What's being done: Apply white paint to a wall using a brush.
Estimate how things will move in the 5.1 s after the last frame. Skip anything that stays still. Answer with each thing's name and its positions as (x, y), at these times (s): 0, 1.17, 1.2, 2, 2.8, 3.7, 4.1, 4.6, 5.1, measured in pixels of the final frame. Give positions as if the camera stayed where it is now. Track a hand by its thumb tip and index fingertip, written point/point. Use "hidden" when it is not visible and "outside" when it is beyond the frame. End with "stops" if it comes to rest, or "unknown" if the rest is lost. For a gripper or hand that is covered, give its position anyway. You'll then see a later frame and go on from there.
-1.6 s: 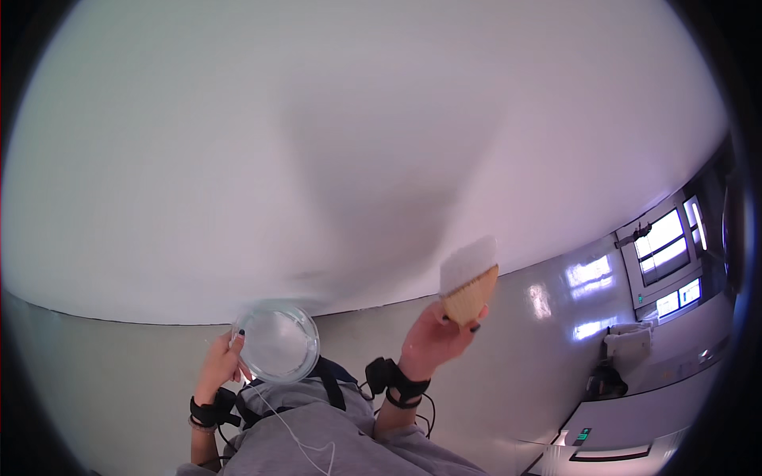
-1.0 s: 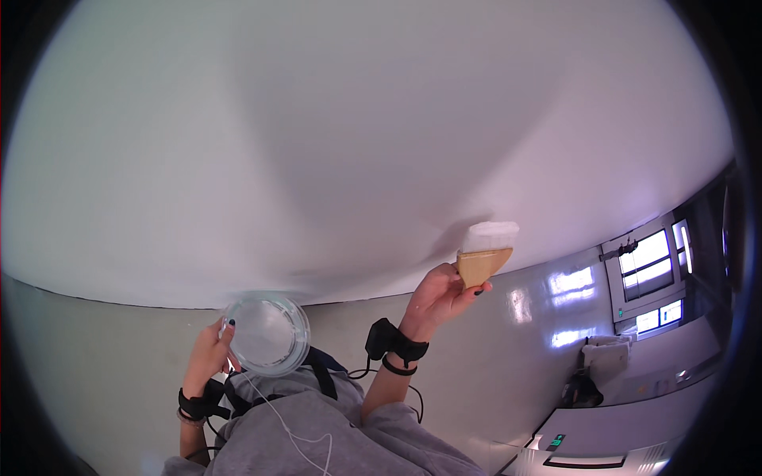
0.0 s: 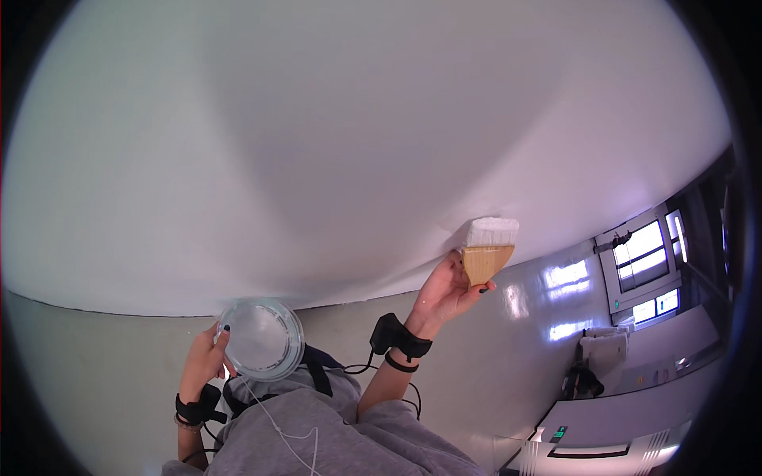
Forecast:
wooden paint brush with white bristles: (486, 258) (489, 264) (487, 264) (480, 264) (482, 265) (483, 266) (473, 263) (504, 289) (383, 195)
clear paint container with handle: (260, 339) (260, 341) (260, 340) (265, 342) (265, 341) (267, 342) (266, 342) (261, 335) (240, 328)
left hand: (226, 332)/(231, 328) (227, 331)/(233, 334) (228, 331)/(233, 334) (230, 334)/(236, 329) (231, 332)/(235, 330) (232, 334)/(236, 329) (233, 331)/(236, 335) (226, 329)/(228, 336) (206, 330)/(215, 345)
right hand: (485, 291)/(491, 287) (487, 297)/(492, 293) (487, 297)/(491, 293) (485, 298)/(492, 293) (484, 296)/(492, 293) (488, 301)/(496, 298) (481, 299)/(491, 295) (496, 301)/(503, 292) (401, 222)/(403, 216)

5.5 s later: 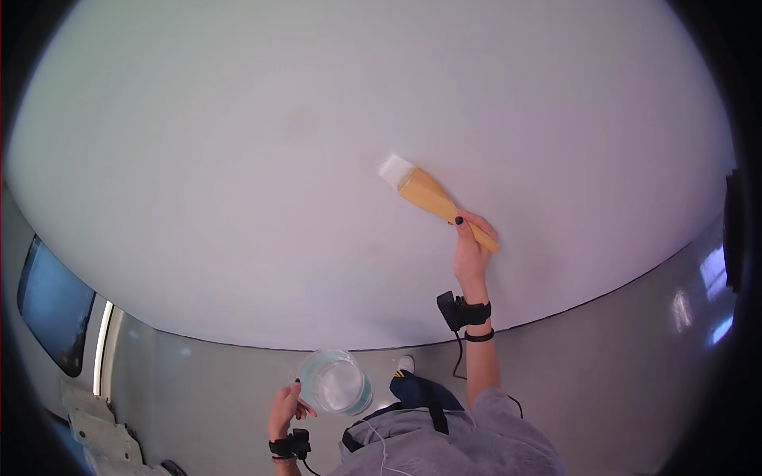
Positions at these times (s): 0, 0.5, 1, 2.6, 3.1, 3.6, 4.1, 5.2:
wooden paint brush with white bristles: (432, 199) (432, 211) (433, 204) (457, 207) (461, 205) (472, 211) (491, 233) (512, 259)
right hand: (458, 221)/(457, 214) (464, 239)/(463, 233) (462, 231)/(465, 223) (490, 238)/(492, 228) (493, 238)/(500, 226) (505, 248)/(512, 237) (523, 272)/(528, 260) (541, 302)/(548, 290)

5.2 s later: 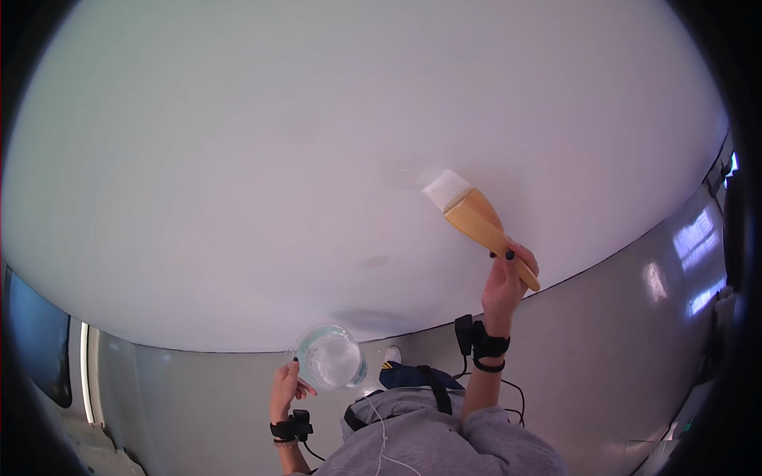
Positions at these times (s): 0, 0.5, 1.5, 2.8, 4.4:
wooden paint brush with white bristles: (477, 221) (461, 208) (520, 256) (538, 231) (531, 233)
right hand: (508, 256)/(512, 245) (496, 245)/(499, 237) (566, 277)/(542, 272) (573, 240)/(552, 244) (571, 247)/(551, 260)

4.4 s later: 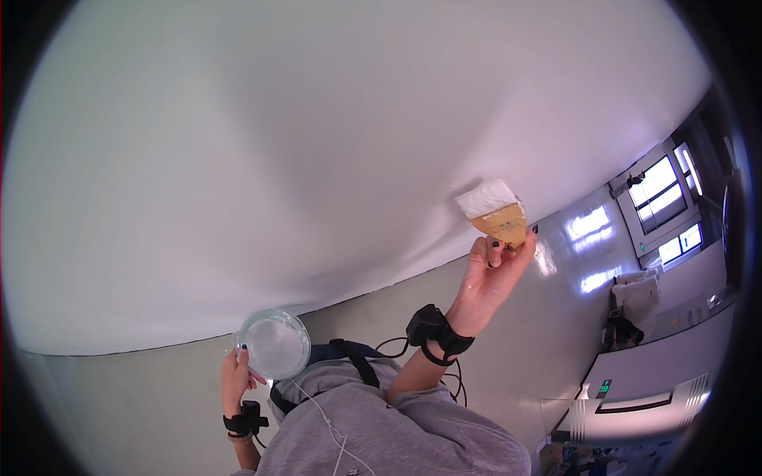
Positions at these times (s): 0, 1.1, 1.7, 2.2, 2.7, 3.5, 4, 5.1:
wooden paint brush with white bristles: (500, 219) (500, 222) (472, 213) (385, 156) (389, 156) (410, 157) (443, 202) (379, 235)
right hand: (534, 235)/(516, 242) (534, 235)/(518, 242) (505, 227)/(489, 235) (430, 168)/(410, 177) (436, 169)/(417, 175) (462, 173)/(445, 181) (486, 240)/(469, 231) (390, 284)/(403, 268)

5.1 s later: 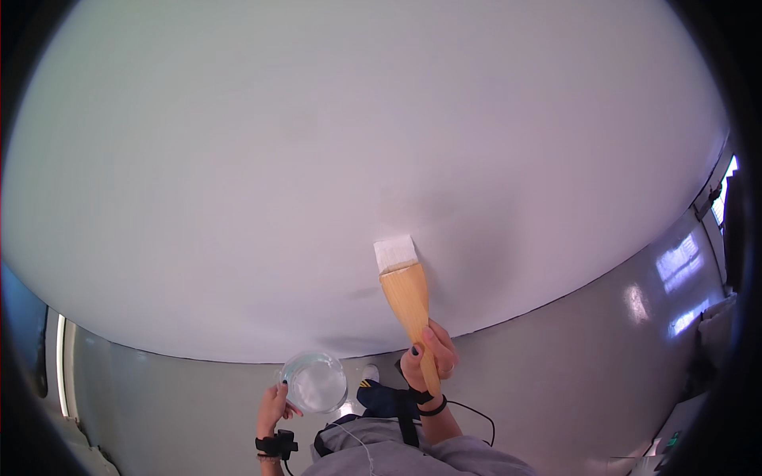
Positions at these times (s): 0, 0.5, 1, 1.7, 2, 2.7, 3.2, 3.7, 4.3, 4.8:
wooden paint brush with white bristles: (407, 297) (419, 292) (428, 292) (433, 305) (404, 334) (489, 116) (477, 49) (503, 100) (514, 106) (517, 186)
right hand: (412, 346)/(429, 332) (432, 334)/(442, 321) (418, 342)/(424, 320) (409, 350)/(417, 344) (414, 410)/(433, 385) (495, 101)/(482, 91) (482, 7)/outside (515, 76)/(514, 60) (526, 99)/(517, 89) (562, 187)/(557, 182)

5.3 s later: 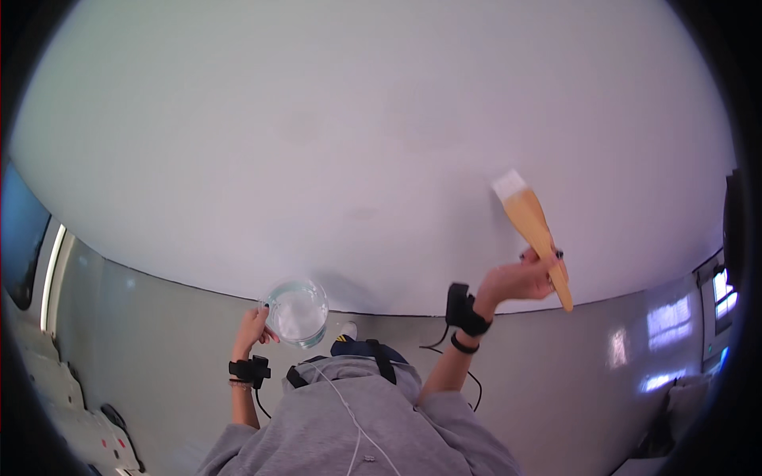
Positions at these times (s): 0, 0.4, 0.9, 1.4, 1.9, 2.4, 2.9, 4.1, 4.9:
wooden paint brush with white bristles: (530, 224) (518, 303) (504, 301) (463, 264) (474, 300) (455, 307) (473, 292) (454, 145) (489, 152)
clear paint container with handle: (296, 312) (299, 305) (315, 320) (299, 315) (332, 316) (376, 324) (387, 311) (375, 247) (393, 233)
left hand: (265, 306)/(271, 317) (269, 307)/(274, 313) (283, 315)/(288, 323) (267, 319)/(273, 324) (296, 289)/(305, 297) (388, 269)/(393, 288) (376, 280)/(375, 290) (344, 245)/(349, 258) (365, 217)/(366, 221)
right hand: (561, 255)/(553, 253) (546, 312)/(537, 324) (539, 311)/(537, 302) (497, 275)/(490, 270) (498, 323)/(494, 314) (466, 331)/(462, 322) (477, 317)/(474, 307) (468, 153)/(468, 150) (505, 162)/(508, 163)

